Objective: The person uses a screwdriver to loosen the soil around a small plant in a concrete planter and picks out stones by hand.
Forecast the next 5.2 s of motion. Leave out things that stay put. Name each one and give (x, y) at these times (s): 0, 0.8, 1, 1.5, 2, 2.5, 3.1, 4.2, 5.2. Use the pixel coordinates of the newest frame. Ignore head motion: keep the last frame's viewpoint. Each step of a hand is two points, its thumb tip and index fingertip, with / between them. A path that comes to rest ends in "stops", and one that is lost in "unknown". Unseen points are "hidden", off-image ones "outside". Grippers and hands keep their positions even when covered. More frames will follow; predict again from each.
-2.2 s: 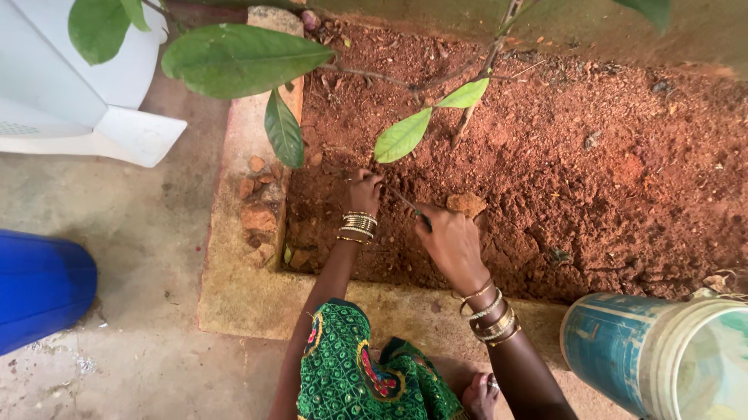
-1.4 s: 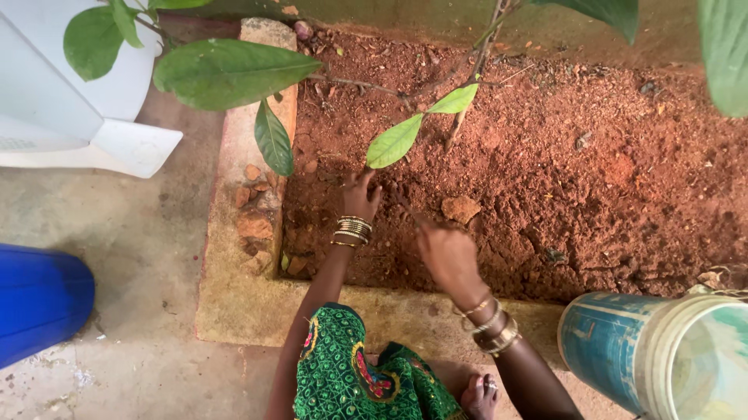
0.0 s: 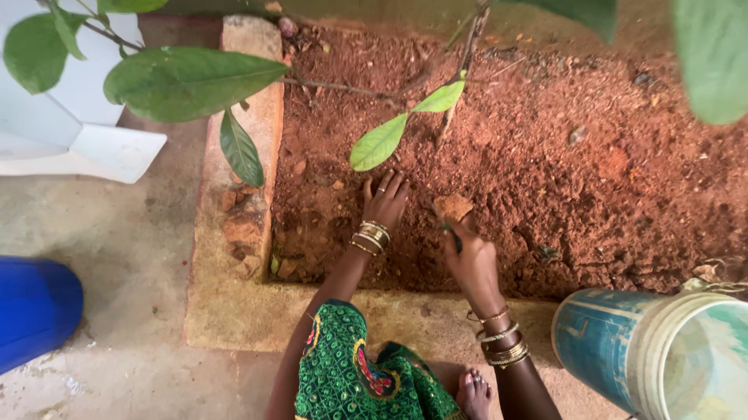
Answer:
green-handled screwdriver: (445, 224) (417, 234) (425, 235) (430, 227) (418, 219) (441, 237) (420, 234) (426, 238) (427, 230)
left hand: (404, 200)/(407, 182) (395, 213)/(392, 196) (395, 204)/(392, 188) (393, 189)/(392, 185) (393, 191)/(391, 186) (386, 217)/(382, 199) (399, 225)/(396, 203) (383, 201)/(379, 197) (379, 202)/(376, 198)
right hand: (449, 232)/(447, 218) (425, 249)/(424, 233) (436, 247)/(431, 230) (438, 236)/(436, 221) (422, 224)/(426, 224) (450, 248)/(445, 232) (426, 253)/(436, 243) (432, 246)/(430, 230) (437, 245)/(434, 230)

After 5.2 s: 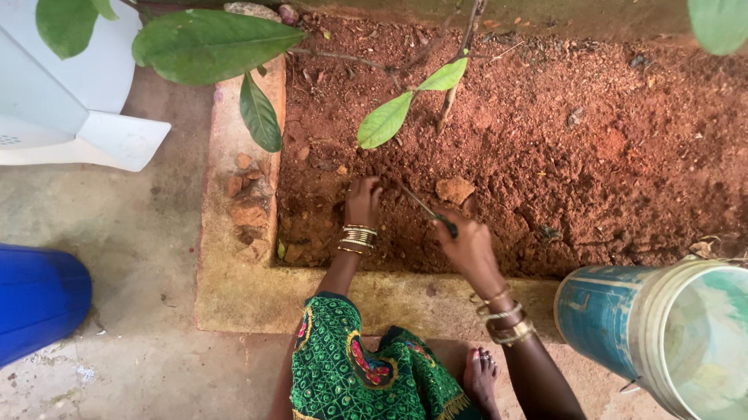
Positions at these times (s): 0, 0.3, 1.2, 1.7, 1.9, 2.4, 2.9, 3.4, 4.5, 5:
green-handled screwdriver: (429, 210) (432, 219) (449, 218) (447, 219) (454, 215) (422, 215) (419, 214) (409, 217) (399, 221) (376, 240)
left hand: (380, 185)/(377, 181) (393, 202)/(388, 191) (395, 199)/(393, 182) (401, 201)/(400, 188) (390, 197)/(389, 189) (228, 211)/(221, 204) (251, 219)/(226, 208) (331, 217)/(316, 207) (306, 234)/(306, 227) (315, 237)/(310, 222)
right hand: (439, 224)/(436, 210) (444, 229)/(441, 214) (461, 231)/(457, 216) (457, 230)/(456, 216) (460, 224)/(466, 214) (434, 226)/(432, 209) (430, 224)/(431, 208) (420, 230)/(418, 214) (410, 230)/(407, 213) (385, 250)/(384, 235)

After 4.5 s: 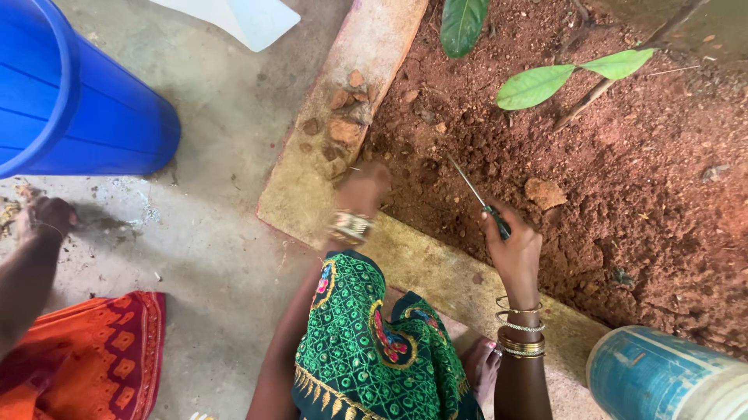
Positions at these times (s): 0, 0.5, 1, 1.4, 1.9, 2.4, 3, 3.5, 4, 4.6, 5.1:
green-handled screwdriver: (483, 202) (448, 210) (449, 211) (447, 212) (447, 211) (450, 213) (445, 213) (453, 211) (457, 210) (521, 168) (523, 156)
orange-brown stone: hidden hidden hidden hidden hidden hidden hidden (319, 148) (298, 142) (305, 152) (305, 152)
left hand: (377, 178)/(380, 171) (381, 184)/(381, 167) (382, 174)/(374, 161) (370, 172)/(374, 160) (318, 147)/(309, 134) (376, 174)/(367, 160) (374, 172)/(363, 181) (328, 141)/(329, 140) (310, 138)/(295, 124) (453, 169)/(449, 147) (494, 144)/(493, 116)
right hand: (491, 215)/(494, 197) (455, 224)/(457, 210) (455, 224)/(458, 209) (455, 227)/(457, 210) (455, 223)/(457, 206) (457, 226)/(460, 209) (454, 228)/(454, 213) (460, 223)/(463, 206) (464, 223)/(470, 205) (525, 183)/(529, 167) (532, 170)/(535, 153)

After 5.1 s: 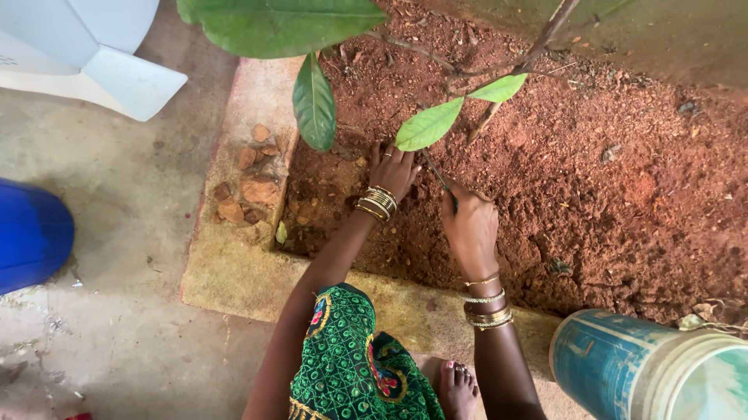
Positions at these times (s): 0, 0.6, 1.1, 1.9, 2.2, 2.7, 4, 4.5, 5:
green-handled screwdriver: (441, 180) (450, 185) (446, 184) (447, 192) (436, 187) (444, 196) (434, 194) (436, 192) (458, 196)
left hand: (417, 168)/(410, 142) (417, 166)/(412, 143) (416, 170)/(414, 151) (418, 176)/(428, 156) (415, 176)/(426, 154) (415, 174)/(416, 153) (418, 178)/(424, 155) (419, 179)/(422, 154) (424, 165)/(421, 142)
right hand: (451, 191)/(450, 175) (460, 195)/(460, 183) (455, 195)/(455, 182) (454, 206)/(455, 198) (437, 210)/(440, 187) (452, 208)/(444, 203) (436, 209)/(433, 196) (434, 211)/(439, 194) (465, 220)/(466, 204)

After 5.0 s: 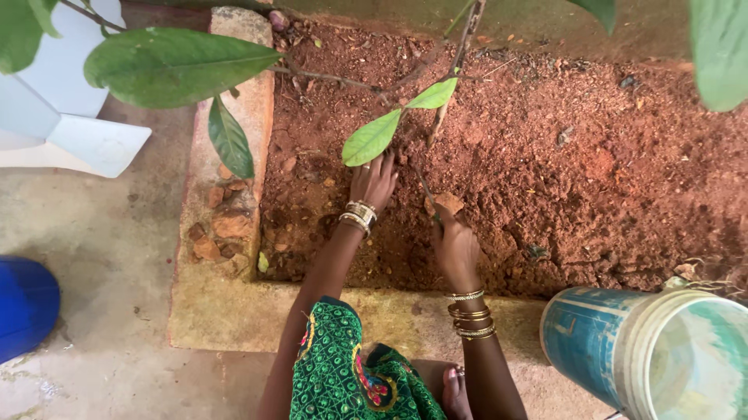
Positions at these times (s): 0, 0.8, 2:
green-handled screwdriver: (429, 196) (453, 218) (387, 234)
left hand: (395, 172)/(389, 151) (399, 158)/(404, 147) (335, 186)/(330, 178)
right hand: (440, 219)/(439, 203) (464, 234)/(463, 218) (396, 249)/(392, 231)

